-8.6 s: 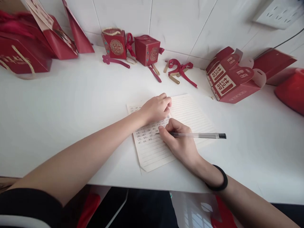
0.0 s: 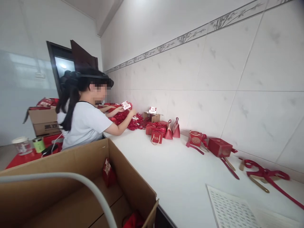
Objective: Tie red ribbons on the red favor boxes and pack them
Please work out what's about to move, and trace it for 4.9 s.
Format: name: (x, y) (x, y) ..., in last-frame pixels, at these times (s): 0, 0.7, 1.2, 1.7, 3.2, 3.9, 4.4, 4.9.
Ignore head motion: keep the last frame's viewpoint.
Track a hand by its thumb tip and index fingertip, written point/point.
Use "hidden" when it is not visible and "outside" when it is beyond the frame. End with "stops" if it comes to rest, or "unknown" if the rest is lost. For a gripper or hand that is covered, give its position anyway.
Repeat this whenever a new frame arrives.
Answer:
red favor box with ribbon bow and gold rope handles: (157, 136) (157, 136) (157, 136) (160, 131) outside outside outside outside

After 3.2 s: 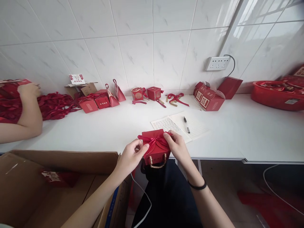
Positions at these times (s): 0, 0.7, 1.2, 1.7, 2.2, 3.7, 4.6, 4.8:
left hand: (147, 143)/(140, 153) (145, 147)/(138, 150) (156, 141)/(155, 138) (159, 138)/(155, 140) (156, 140)/(155, 141) (158, 140)/(155, 141) stops
right hand: (164, 133)/(169, 141) (169, 132)/(173, 141) (170, 132)/(171, 140) (173, 143)/(178, 154) (171, 148)/(174, 160) (143, 159)/(141, 164) (165, 132)/(167, 137) (164, 131)/(164, 129)

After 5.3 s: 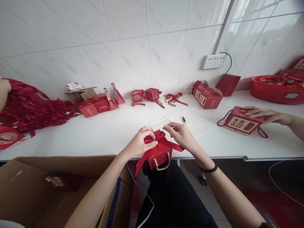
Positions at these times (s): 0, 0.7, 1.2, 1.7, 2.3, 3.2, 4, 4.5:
red favor box with ribbon bow and gold rope handles: (158, 151) (157, 150) (156, 150) (157, 148) (157, 149) (171, 145) (174, 147) (171, 149)
left hand: (157, 142)/(154, 142) (145, 141)/(143, 143) (146, 137)/(141, 143) (147, 138)/(142, 147) (148, 137)/(143, 145) (154, 159)/(156, 153) (155, 138)/(159, 132) (158, 144)/(161, 141)
right hand: (164, 128)/(163, 131) (161, 132)/(168, 140) (162, 133)/(168, 142) (164, 134)/(169, 142) (162, 158)/(164, 128) (166, 157)/(190, 131) (168, 159)/(192, 133) (166, 162)/(188, 135)

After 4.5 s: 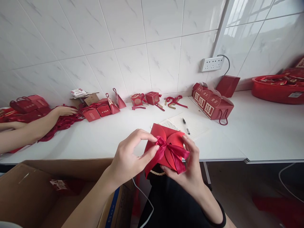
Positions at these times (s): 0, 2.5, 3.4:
red favor box with ribbon bow and gold rope handles: (166, 150) hidden (167, 158)

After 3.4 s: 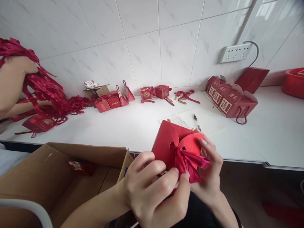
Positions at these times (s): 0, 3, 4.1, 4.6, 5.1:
red favor box with ribbon bow and gold rope handles: (178, 152) (108, 164) hidden (106, 164) (106, 168)
left hand: (178, 168)/(182, 181) (92, 169)/(110, 160) unknown
right hand: (174, 169)/(203, 140) (165, 146)/(166, 143) (123, 204)/(121, 165) unknown

